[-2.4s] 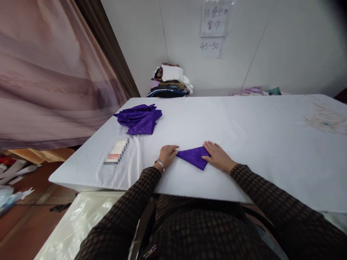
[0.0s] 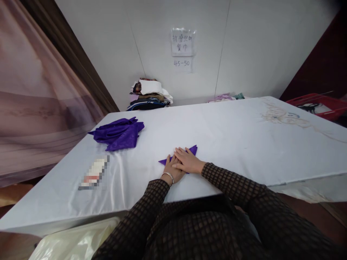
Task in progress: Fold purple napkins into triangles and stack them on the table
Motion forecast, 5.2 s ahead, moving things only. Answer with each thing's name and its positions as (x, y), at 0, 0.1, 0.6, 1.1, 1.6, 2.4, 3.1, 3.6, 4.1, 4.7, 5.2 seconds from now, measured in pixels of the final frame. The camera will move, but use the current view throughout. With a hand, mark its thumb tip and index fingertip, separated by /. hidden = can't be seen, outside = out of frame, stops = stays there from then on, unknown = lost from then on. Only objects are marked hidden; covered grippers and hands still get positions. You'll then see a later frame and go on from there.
purple cloth napkin: (181, 157) (180, 157) (183, 159) (185, 161) (186, 156) (182, 150) stops
left hand: (187, 168)/(186, 154) (187, 168)/(186, 154) (190, 167)/(185, 155) (184, 174)/(183, 158) (174, 160)/(178, 152) (175, 151)/(174, 145) (185, 161)/(187, 150) (188, 159)/(186, 149) (174, 160)/(171, 151) (162, 160)/(164, 157) (159, 161)/(163, 156)
right hand: (173, 166)/(173, 152) (173, 165)/(174, 152) (189, 157)/(188, 148) (193, 159)/(190, 147) (196, 157)/(189, 149) (192, 151)/(198, 155) (172, 162)/(173, 151) (185, 163)/(187, 150) stops

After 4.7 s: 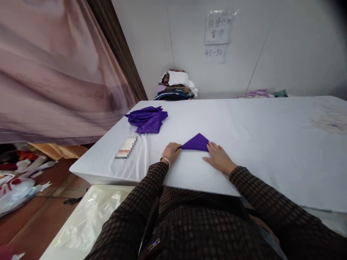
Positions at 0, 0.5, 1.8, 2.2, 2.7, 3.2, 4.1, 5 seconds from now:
left hand: (180, 149)/(182, 147) (177, 149)/(181, 145) (209, 152)/(208, 142) (209, 152)/(208, 142) unknown
right hand: (203, 158)/(206, 145) (203, 157)/(206, 145) (216, 147)/(216, 148) (218, 147)/(217, 150) (217, 149)/(216, 142) (195, 149)/(197, 138) (194, 152)/(198, 141) (195, 152)/(198, 141)

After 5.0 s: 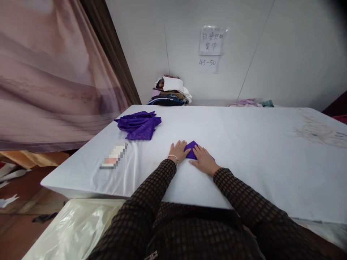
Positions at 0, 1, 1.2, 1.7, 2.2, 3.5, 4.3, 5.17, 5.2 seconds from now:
left hand: (190, 149)/(188, 143) (199, 157)/(196, 146) (199, 158)/(195, 146) (198, 158)/(195, 146) (197, 156)/(195, 146) (197, 156)/(195, 146) (191, 158)/(190, 148) (189, 157)/(190, 153) (189, 157)/(190, 153)
right hand: (189, 161)/(192, 149) (193, 161)/(192, 147) (199, 162)/(197, 148) (219, 152)/(216, 146) (214, 154)/(210, 150) (217, 153)/(211, 152) (204, 165)/(200, 152) stops

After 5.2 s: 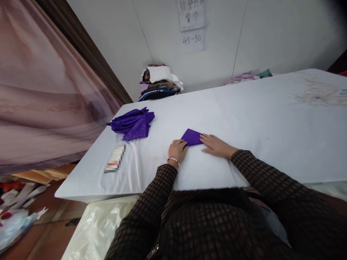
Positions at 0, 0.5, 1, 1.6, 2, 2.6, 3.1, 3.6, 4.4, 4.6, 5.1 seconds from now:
left hand: (187, 146)/(187, 143) (188, 145)/(188, 143) (178, 147)/(182, 145) (173, 152)/(175, 148) (172, 151)/(175, 149) (174, 150)/(178, 147) (183, 146)/(184, 140) (196, 145)/(191, 137) (199, 142)/(194, 133) stops
right hand: (202, 151)/(197, 139) (202, 151)/(198, 139) (203, 151)/(198, 139) (203, 151)/(198, 140) (203, 151)/(198, 139) (202, 151)/(198, 139) (202, 152)/(198, 140) (203, 152)/(198, 142) (209, 152)/(203, 142) (215, 153)/(209, 143) (218, 137)/(215, 137)

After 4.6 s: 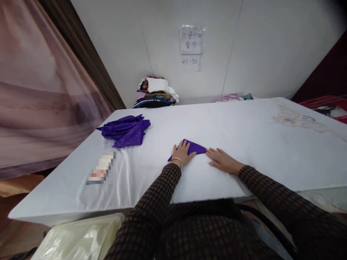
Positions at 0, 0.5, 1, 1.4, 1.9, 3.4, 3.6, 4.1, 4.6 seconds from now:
right hand: (210, 164)/(204, 154) (213, 148)/(210, 147) (204, 148)/(204, 147) (203, 148)/(205, 150) (204, 148)/(204, 151) (212, 151)/(203, 148) (211, 152)/(202, 149) (209, 153)/(202, 149) (204, 160)/(199, 146)

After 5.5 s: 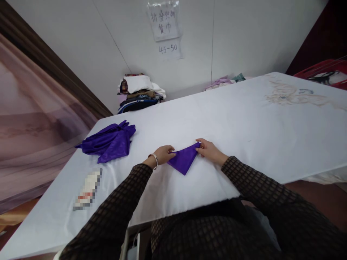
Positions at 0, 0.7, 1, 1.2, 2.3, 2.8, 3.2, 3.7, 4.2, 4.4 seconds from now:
left hand: (175, 154)/(175, 152) (190, 155)/(189, 154) (186, 152)/(186, 152) (187, 153)/(187, 153) (196, 160)/(193, 155) (176, 155)/(176, 152) (176, 154)/(176, 153) (189, 161)/(189, 152) (191, 167)/(192, 155) (190, 167)/(190, 153)
right hand: (196, 149)/(194, 142) (197, 148)/(195, 139) (198, 148)/(196, 138) (199, 148)/(196, 139) (197, 147)/(193, 146) (194, 149)/(191, 148) (195, 147)/(194, 148) (196, 146)/(194, 144) (179, 179)/(174, 159) (173, 172)/(173, 153)

